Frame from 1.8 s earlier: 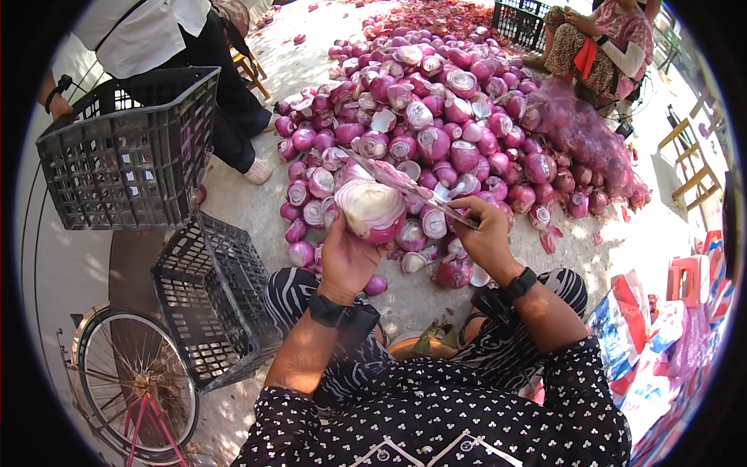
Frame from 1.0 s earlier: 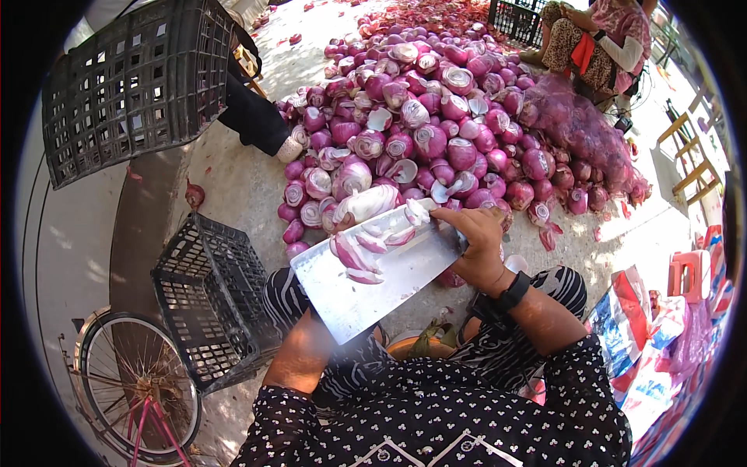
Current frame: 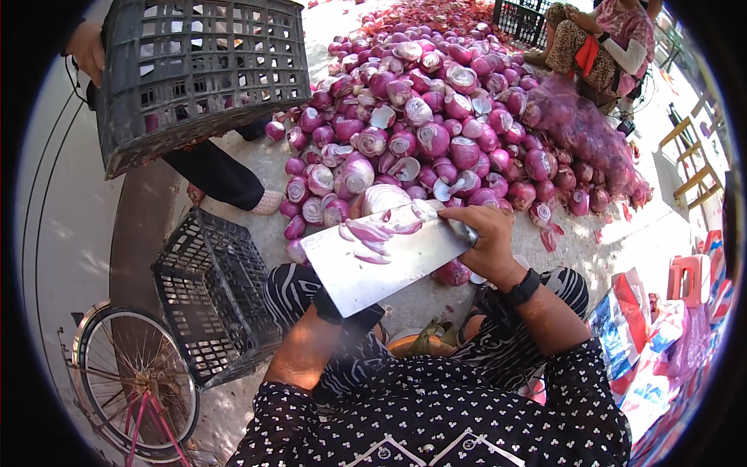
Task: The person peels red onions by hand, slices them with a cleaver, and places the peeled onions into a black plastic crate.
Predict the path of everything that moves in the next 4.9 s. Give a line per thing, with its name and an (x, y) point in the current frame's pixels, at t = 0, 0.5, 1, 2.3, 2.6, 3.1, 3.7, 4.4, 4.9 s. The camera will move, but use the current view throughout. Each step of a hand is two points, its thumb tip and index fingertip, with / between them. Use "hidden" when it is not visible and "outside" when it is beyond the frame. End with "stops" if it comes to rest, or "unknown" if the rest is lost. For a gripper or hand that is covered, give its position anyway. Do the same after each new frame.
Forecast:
steel cleaver with wooden handle: (383, 257) (396, 206) (393, 280) (451, 210) (418, 227) (427, 246) (430, 258) (427, 267) (428, 269)
large peeled red onion: (383, 203) (389, 237) (391, 212) (375, 205) (309, 207) (226, 321) (239, 326) stops
left hand: (360, 226)/(378, 202) (389, 236)/(381, 197) (406, 235)/(372, 192) (364, 219)/(361, 183) (297, 224)/(287, 182) (222, 322)/(213, 312) (238, 322)/(228, 318) stops
right hand: (460, 240)/(446, 213) (465, 228)/(454, 202) (465, 264)/(450, 230) (466, 231)/(466, 216) (462, 242)/(459, 226) (470, 248)/(463, 238) (469, 258)/(464, 248) (466, 264)/(459, 255) (467, 265)/(460, 256)

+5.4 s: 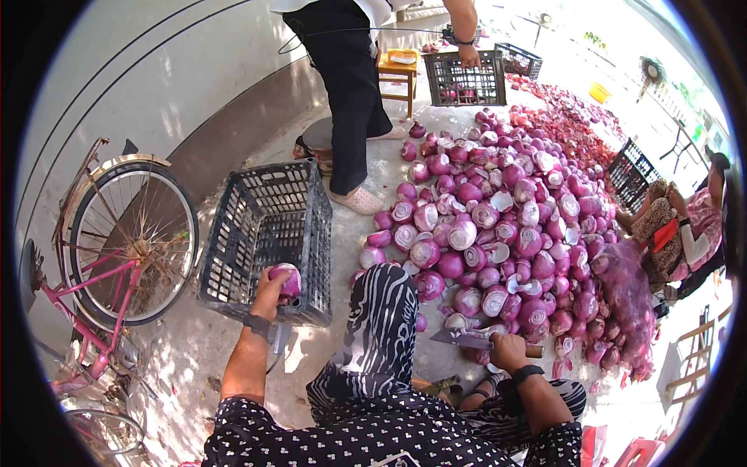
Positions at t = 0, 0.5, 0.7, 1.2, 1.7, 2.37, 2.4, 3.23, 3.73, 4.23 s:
steel cleaver with wooden handle: (463, 338) (462, 338) (465, 339) (463, 340) (461, 337) (463, 344) (464, 345) (524, 288) (513, 283) (522, 284)
left hand: (288, 272)/(281, 267) (289, 269)/(284, 268) (288, 267)/(286, 268) (287, 270)/(282, 270) (277, 268)/(281, 269) (300, 292)/(287, 268) (300, 291)/(287, 268) (464, 284)/(462, 281) (424, 332)/(416, 328) (492, 333)/(487, 328)

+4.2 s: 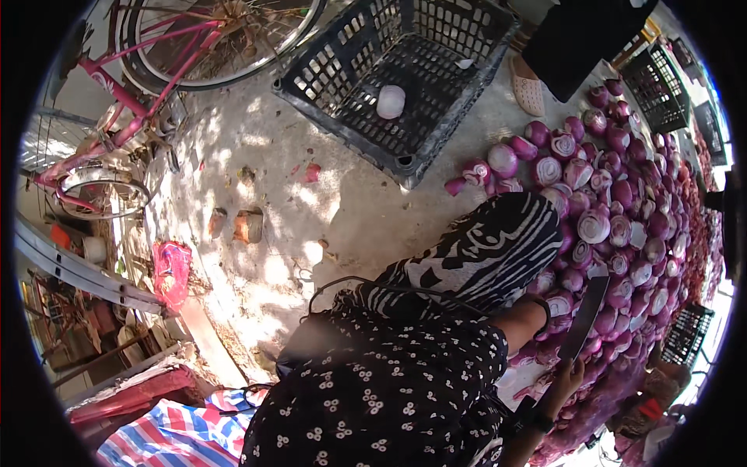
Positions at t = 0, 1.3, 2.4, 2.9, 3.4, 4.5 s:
steel cleaver with wooden handle: (584, 318) (605, 336) (564, 321) (594, 317) (609, 323) (606, 323)
small red onion: hidden hidden (597, 301) (615, 309) (589, 322) (587, 321)
left hand: (527, 326)/(528, 315) (567, 341)/(570, 329) (589, 331)/(613, 286) (616, 313)/(625, 311) (581, 346)/(617, 316) (588, 336)/(614, 315)
right hand: (569, 360)/(573, 355) (574, 389)/(582, 385) (558, 375)/(590, 365) (567, 372)/(589, 364) (573, 372)/(591, 365) (572, 374)/(594, 367)

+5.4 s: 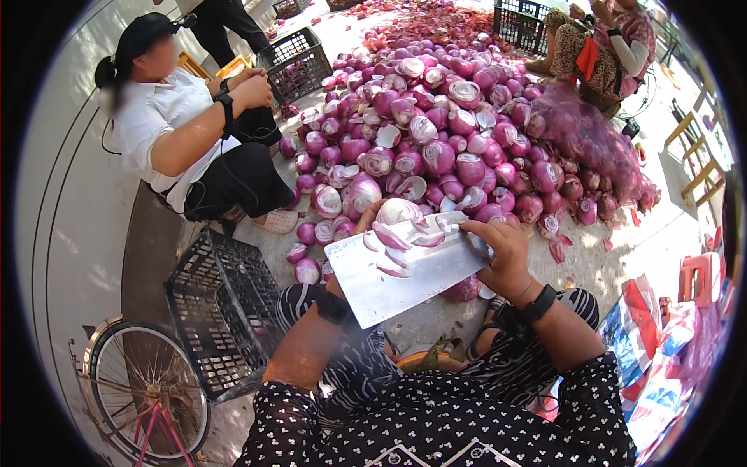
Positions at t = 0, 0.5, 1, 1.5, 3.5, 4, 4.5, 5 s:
steel cleaver with wooden handle: (402, 266) (421, 206) (395, 288) (394, 283) (393, 261) (395, 267) (423, 205) (392, 286)
small red onion: (398, 217) (412, 242) (397, 220) (401, 223) (383, 216) (384, 224) (386, 236) (391, 228)
left hand: (392, 229)/(392, 202) (395, 262)/(405, 210) (397, 243)/(387, 193) (391, 217)/(404, 207) (370, 228)/(376, 208) (387, 232)/(392, 210) (386, 263)/(393, 216) (407, 247)/(382, 207)
right hand: (478, 261)/(464, 226) (480, 245)/(469, 215) (461, 267)/(455, 238) (469, 266)/(456, 233) (473, 258)/(460, 229) (473, 258)/(457, 228) (481, 239)/(471, 213) (472, 271)/(452, 241)

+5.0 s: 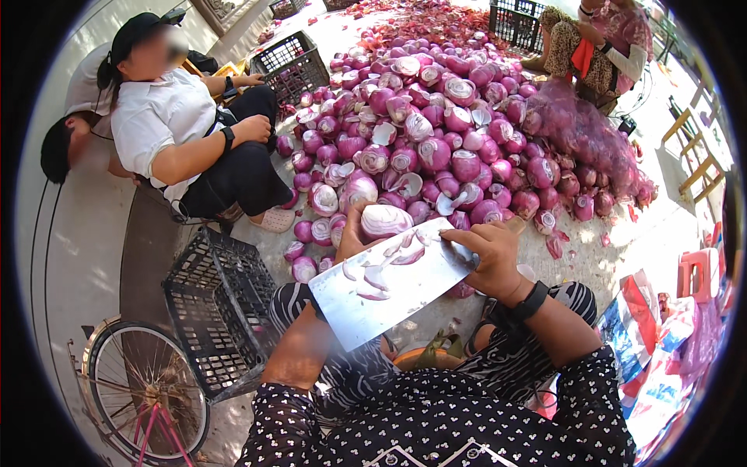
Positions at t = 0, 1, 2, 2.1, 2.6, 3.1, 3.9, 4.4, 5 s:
steel cleaver with wooden handle: (388, 281) (388, 265) (423, 201) (424, 202) (410, 264) (420, 248) (424, 245) (426, 241) (433, 203)
small red onion: (386, 223) (382, 215) (397, 243) (406, 254) (417, 231) (370, 218) (365, 216) (375, 221) (320, 204)
left hand: (402, 241)/(377, 203) (376, 219)/(389, 202) (394, 264)/(400, 222) (400, 272)/(407, 229) (417, 241)/(414, 213) (373, 218)/(363, 205) (373, 218)/(359, 202) (383, 225)/(369, 203) (324, 208)/(315, 192)
right hand: (467, 266)/(447, 235) (463, 253)/(453, 224) (486, 227)/(478, 200) (486, 226)/(480, 198) (453, 255)/(440, 214) (466, 255)/(453, 213) (469, 252)/(459, 218) (472, 250)/(463, 216) (497, 224)/(493, 194)

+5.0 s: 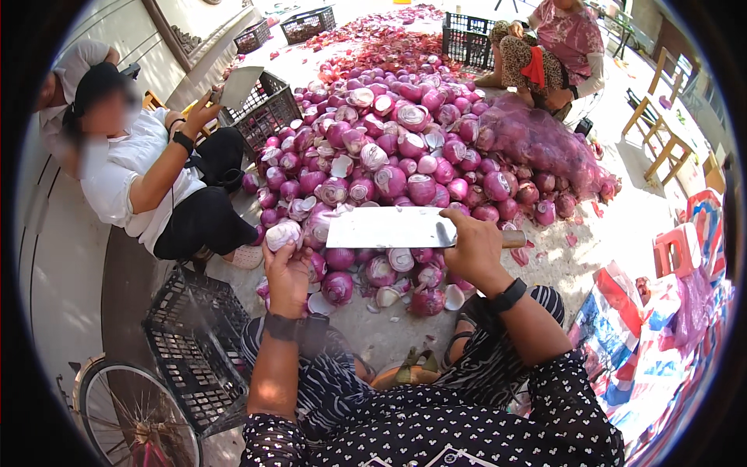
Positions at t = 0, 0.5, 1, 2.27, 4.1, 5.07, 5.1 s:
steel cleaver with wooden handle: (389, 229) (356, 281) (346, 316) (355, 303) (356, 311) (374, 248) (372, 250)
small red onion: (284, 238) (338, 241) (354, 257) (349, 260) (353, 256) (354, 274) (354, 276)
left hand: (288, 242)/(278, 228) (339, 258)/(342, 229) (363, 277)/(340, 240) (361, 286)/(348, 245) (355, 266)/(349, 241) (353, 289)/(354, 251) (353, 289)/(353, 251)
right hand: (452, 241)/(445, 213) (428, 272)/(413, 239) (419, 300)/(398, 271) (424, 283)/(412, 258) (421, 293)/(409, 265) (428, 268)/(422, 243) (427, 270)/(421, 245)

